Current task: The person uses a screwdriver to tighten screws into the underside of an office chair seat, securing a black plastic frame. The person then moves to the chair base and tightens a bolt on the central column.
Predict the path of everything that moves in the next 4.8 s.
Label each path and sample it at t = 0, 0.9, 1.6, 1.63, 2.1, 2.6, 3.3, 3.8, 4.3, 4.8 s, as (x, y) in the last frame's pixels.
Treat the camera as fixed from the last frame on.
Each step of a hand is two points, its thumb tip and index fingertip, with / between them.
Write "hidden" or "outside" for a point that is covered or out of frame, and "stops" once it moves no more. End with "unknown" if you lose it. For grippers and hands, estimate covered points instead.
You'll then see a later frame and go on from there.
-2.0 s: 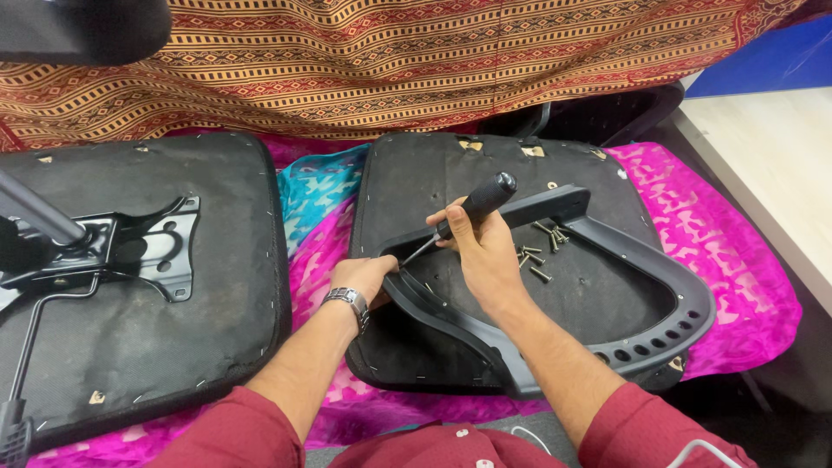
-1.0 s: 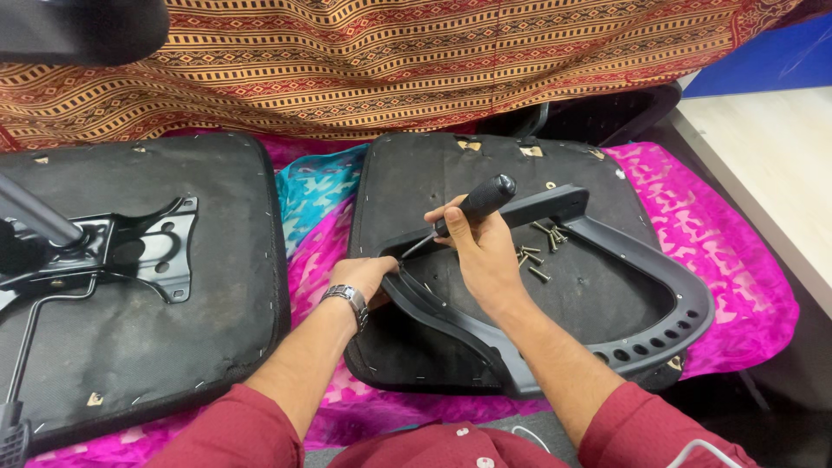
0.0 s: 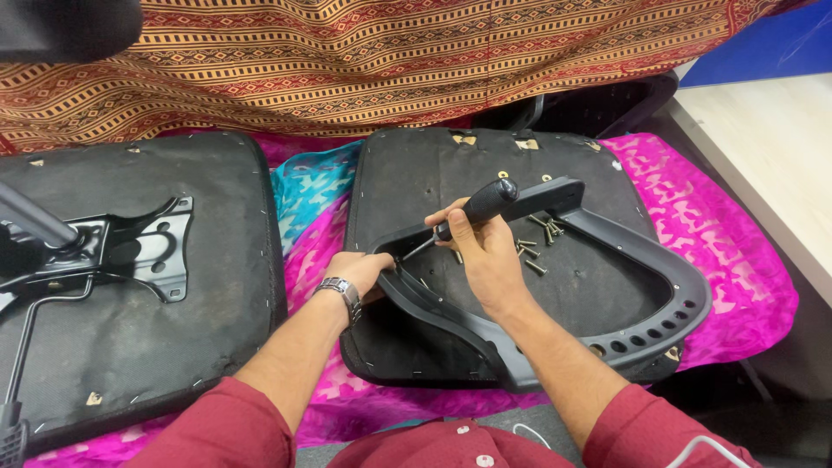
black-handled screwdriver: (467, 216) (469, 216) (476, 216) (475, 217) (476, 217) (479, 222) (482, 247) (484, 246) (485, 245) (490, 242)
right hand: (454, 211)/(443, 212) (458, 211)/(447, 213) (466, 212)/(456, 213) (465, 212)/(455, 212) (466, 212)/(456, 214) (462, 221)/(458, 215) (455, 249)/(454, 240) (454, 249)/(457, 239) (458, 246)/(457, 237) (470, 239)/(467, 238)

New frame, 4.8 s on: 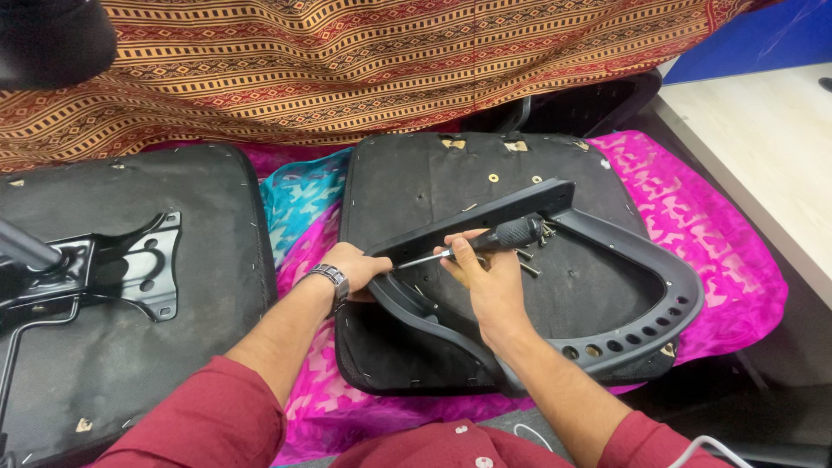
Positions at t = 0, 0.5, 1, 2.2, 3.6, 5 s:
black-handled screwdriver: (478, 243) (479, 242) (470, 236) (425, 205) (435, 208) (448, 208)
right hand: (458, 241)/(456, 240) (461, 244)/(466, 237) (442, 243)/(447, 236) (400, 220)/(408, 210) (416, 222)/(416, 208) (427, 216)/(429, 210)

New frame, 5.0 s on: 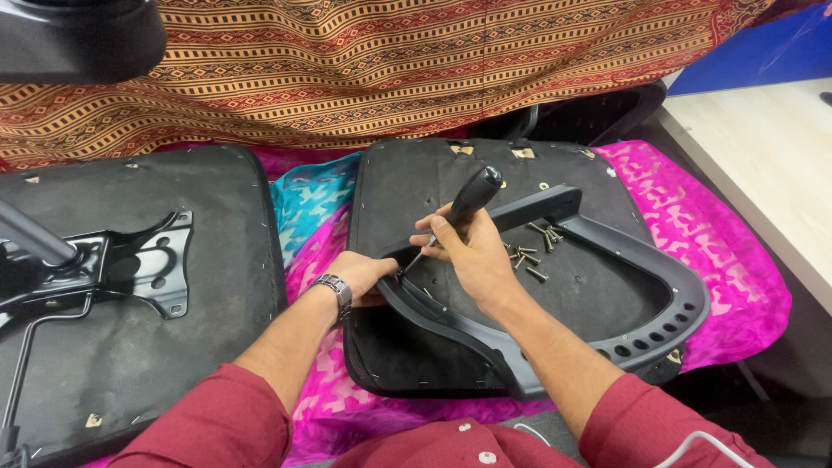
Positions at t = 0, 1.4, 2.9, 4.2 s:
black-handled screwdriver: (459, 212) (468, 216) (483, 232) (483, 232)
right hand: (438, 219)/(440, 213) (444, 224)/(444, 218) (460, 226)/(454, 232) (462, 225)/(457, 233)

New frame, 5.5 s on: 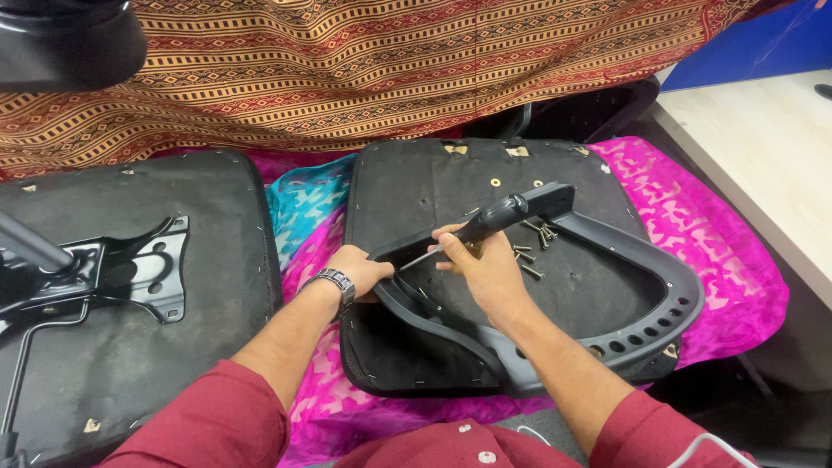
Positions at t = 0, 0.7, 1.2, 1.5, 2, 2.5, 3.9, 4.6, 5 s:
black-handled screwdriver: (473, 230) (454, 219) (454, 210) (451, 210) (443, 215) (437, 214) (422, 216) (428, 205) (428, 209)
left hand: (392, 271)/(386, 278) (393, 272)/(386, 280) (392, 272)/(386, 278) (391, 271)/(387, 278) (387, 272)/(384, 278) (388, 271)/(382, 279) (381, 269)/(376, 272) (384, 267)/(363, 253) (382, 270)/(380, 263)
right hand: (444, 237)/(445, 231) (429, 228)/(430, 221) (431, 223)/(437, 215) (430, 223)/(436, 213) (422, 230)/(420, 209) (414, 233)/(417, 219) (397, 247)/(408, 238) (409, 233)/(412, 214) (400, 243)/(404, 227)

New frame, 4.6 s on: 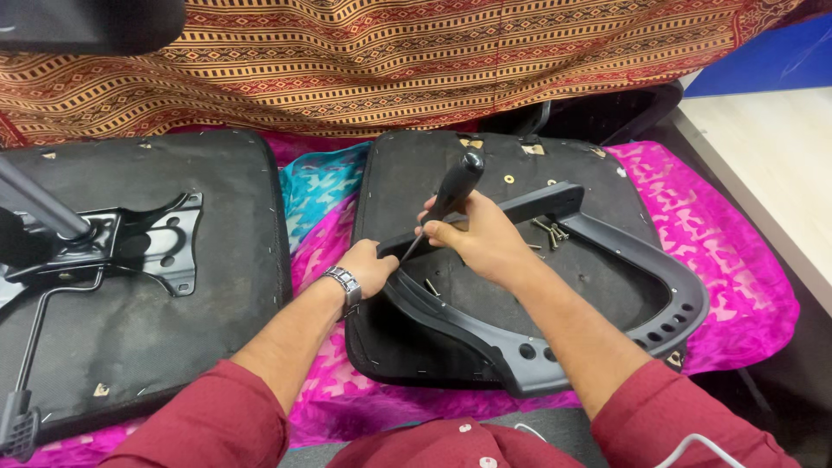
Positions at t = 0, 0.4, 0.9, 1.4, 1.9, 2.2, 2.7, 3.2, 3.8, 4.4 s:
black-handled screwdriver: (447, 199) (448, 203) (440, 203) (438, 208) (420, 208) (417, 206) (413, 206) (409, 203) (407, 200) (419, 212)
left hand: (396, 259)/(376, 245) (395, 262)/(392, 256) (396, 265)/(389, 251) (396, 268)/(384, 250) (395, 270)/(391, 257) (393, 268)/(388, 257) (395, 269)/(379, 251) (397, 267)/(377, 252) (401, 270)/(386, 258) (401, 269)/(384, 256)
right hand: (427, 227)/(430, 208) (418, 236)/(422, 220) (412, 236)/(426, 222) (410, 239)/(425, 223) (398, 242)/(408, 228) (400, 241)/(400, 221) (394, 241)/(401, 223) (390, 242)/(396, 226) (394, 236)/(401, 212) (402, 244)/(394, 225)

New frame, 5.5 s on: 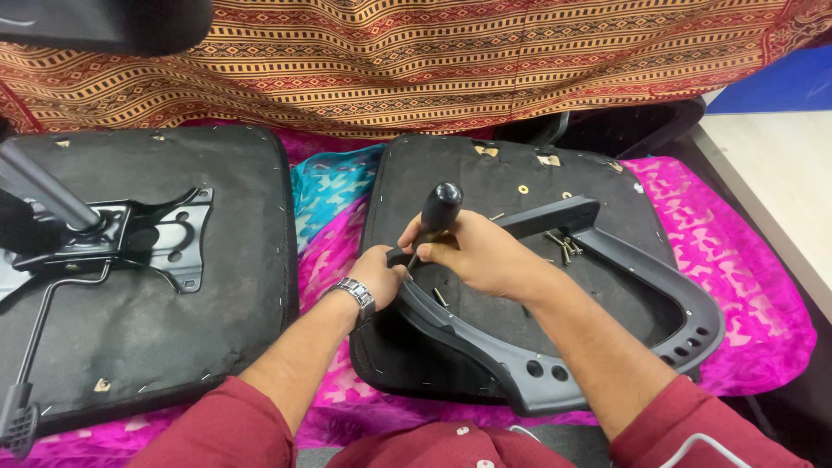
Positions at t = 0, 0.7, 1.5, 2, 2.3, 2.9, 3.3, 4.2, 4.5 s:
black-handled screwdriver: (434, 220) (420, 216) (422, 208) (416, 207) (420, 214) (429, 204) (424, 213) (433, 214) (452, 199)
left hand: (406, 270)/(404, 263) (408, 273)/(402, 264) (407, 270)/(393, 251) (408, 271)/(395, 252) (408, 270)/(396, 255) (408, 271)/(395, 253) (407, 270)/(395, 253) (414, 260)/(415, 231) (389, 251)/(401, 248)
right hand: (416, 252)/(407, 243) (408, 250)/(406, 235) (400, 244)/(411, 227) (406, 245)/(412, 227) (407, 246)/(404, 230) (412, 241)/(417, 226) (409, 246)/(406, 229) (418, 244)/(421, 223) (432, 220)/(438, 205)

